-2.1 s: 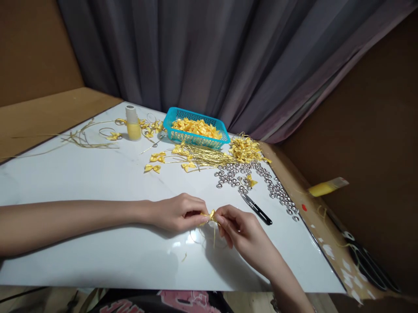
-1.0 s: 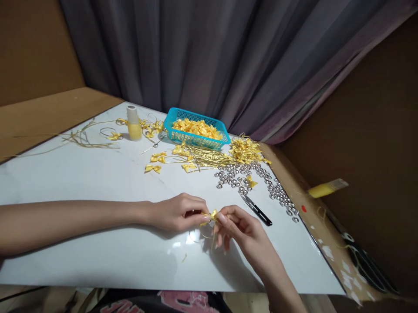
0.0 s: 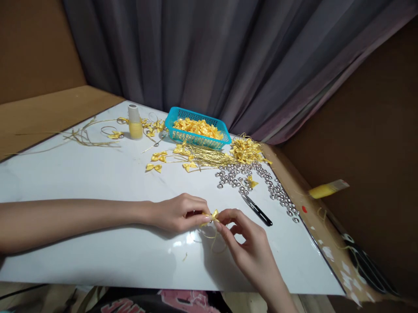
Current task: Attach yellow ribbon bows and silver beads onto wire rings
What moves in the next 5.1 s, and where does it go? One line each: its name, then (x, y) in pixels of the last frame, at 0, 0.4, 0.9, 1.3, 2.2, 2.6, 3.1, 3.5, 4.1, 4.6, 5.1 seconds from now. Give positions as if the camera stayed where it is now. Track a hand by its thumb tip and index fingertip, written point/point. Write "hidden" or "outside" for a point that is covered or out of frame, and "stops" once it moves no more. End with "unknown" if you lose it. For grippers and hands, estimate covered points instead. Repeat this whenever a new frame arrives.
yellow ribbon bow on wire ring: (213, 217) (213, 216) (214, 212) (215, 207) (215, 204) (215, 205) (215, 208) (215, 207) (215, 206) (213, 219) (212, 223)
left hand: (209, 219)/(208, 227) (208, 219)/(207, 228) (208, 214)/(208, 223) (209, 210)/(208, 220) (209, 206)/(205, 216) (209, 208)/(208, 217) (209, 212)/(208, 222) (210, 211)/(206, 221) (210, 208)/(204, 219) (211, 218)/(206, 227) (211, 220)/(205, 228)
right hand: (219, 223)/(216, 225) (216, 221)/(217, 223) (215, 223)/(212, 220) (217, 218)/(214, 213) (225, 223)/(223, 218) (221, 217)/(220, 211) (220, 221)/(213, 221) (221, 229)/(208, 225) (229, 225)/(225, 214) (222, 219)/(214, 219) (223, 223)/(216, 224)

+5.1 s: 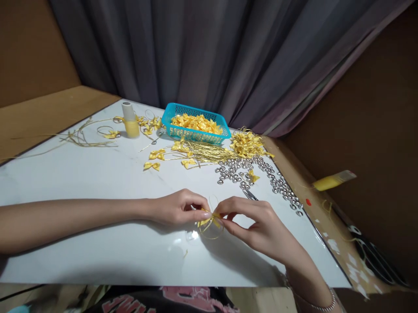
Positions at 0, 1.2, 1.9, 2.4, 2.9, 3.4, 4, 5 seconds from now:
yellow ribbon bow on wire ring: (210, 219) (210, 216) (209, 206) (206, 190) (205, 178) (215, 206) (217, 210) (217, 211)
left hand: (209, 216)/(204, 224) (208, 213)/(203, 221) (207, 204)/(202, 213) (204, 189)/(200, 197) (206, 177)/(197, 186) (214, 203)/(203, 212) (218, 206)/(206, 215) (216, 206)/(207, 215)
right hand: (221, 219)/(214, 221) (220, 220)/(214, 216) (216, 261)/(213, 276) unknown

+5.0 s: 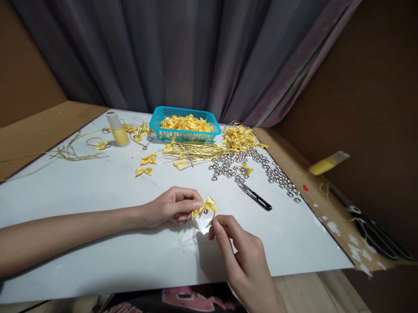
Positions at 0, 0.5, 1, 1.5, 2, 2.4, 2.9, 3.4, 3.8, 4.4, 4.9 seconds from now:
right hand: (218, 227)/(210, 238) (218, 228)/(210, 237) (218, 226)/(210, 236) (215, 224)/(205, 228) (215, 227)/(203, 220) (214, 226)/(202, 220) (216, 231)/(201, 218) (211, 223)/(202, 227) stops

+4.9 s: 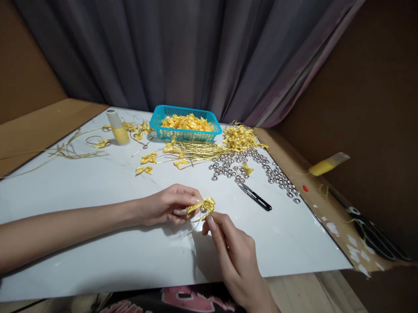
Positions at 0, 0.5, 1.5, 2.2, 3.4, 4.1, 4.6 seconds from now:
yellow ribbon bow on wire ring: (203, 207) (202, 209) (201, 213) (204, 213) (195, 208) (195, 204) (197, 205)
left hand: (201, 202)/(194, 212) (201, 203)/(194, 213) (201, 210)/(194, 219) (205, 208)/(196, 218) (196, 203)/(191, 212) (197, 200)/(191, 208) (197, 200)/(193, 207)
right hand: (214, 225)/(201, 229) (214, 227)/(204, 232) (217, 233)/(198, 218) (216, 229)/(203, 229) (196, 198)/(208, 209) (199, 189)/(211, 206) (190, 196)/(204, 201)

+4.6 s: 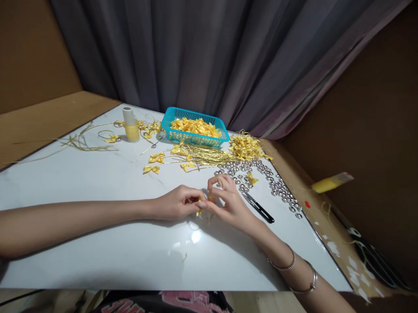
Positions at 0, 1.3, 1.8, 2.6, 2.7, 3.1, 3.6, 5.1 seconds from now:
yellow ribbon bow on wire ring: (204, 210) (207, 217) (205, 221) (209, 218) (210, 218) (208, 214) (210, 209) (210, 207)
left hand: (205, 205)/(200, 212) (206, 215)/(198, 222) (207, 217)/(198, 223) (208, 224)/(200, 224) (208, 223)/(201, 224) (209, 211)/(202, 220) (209, 204)/(197, 215) (210, 211)/(203, 216)
right hand: (199, 200)/(211, 206) (332, 132)/(304, 144) (213, 213)/(214, 227) (214, 220)/(220, 227) (214, 221)/(221, 228) (215, 213)/(215, 207) (216, 210)/(212, 206) (216, 208)/(212, 206)

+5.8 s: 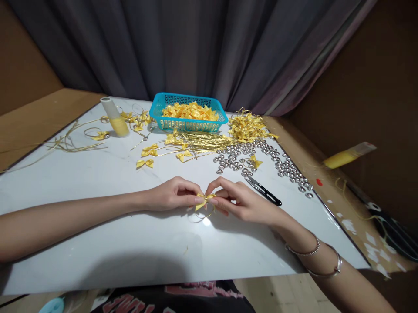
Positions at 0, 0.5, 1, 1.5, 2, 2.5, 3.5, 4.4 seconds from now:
yellow ribbon bow on wire ring: (206, 201) (205, 200) (206, 196) (207, 192) (207, 188) (207, 184) (205, 183) (209, 189)
left hand: (205, 202)/(201, 208) (204, 200)/(200, 208) (204, 197)/(198, 206) (206, 193)/(201, 204) (204, 189)/(195, 201) (204, 184)/(195, 198) (203, 186)/(195, 197) (207, 190)/(201, 199)
right hand: (210, 200)/(207, 198) (236, 206)/(234, 209) (227, 204)/(218, 202) (227, 196)/(219, 205) (217, 203)/(216, 210) (216, 202)/(213, 209) (219, 202)/(211, 209) (213, 202)/(211, 211)

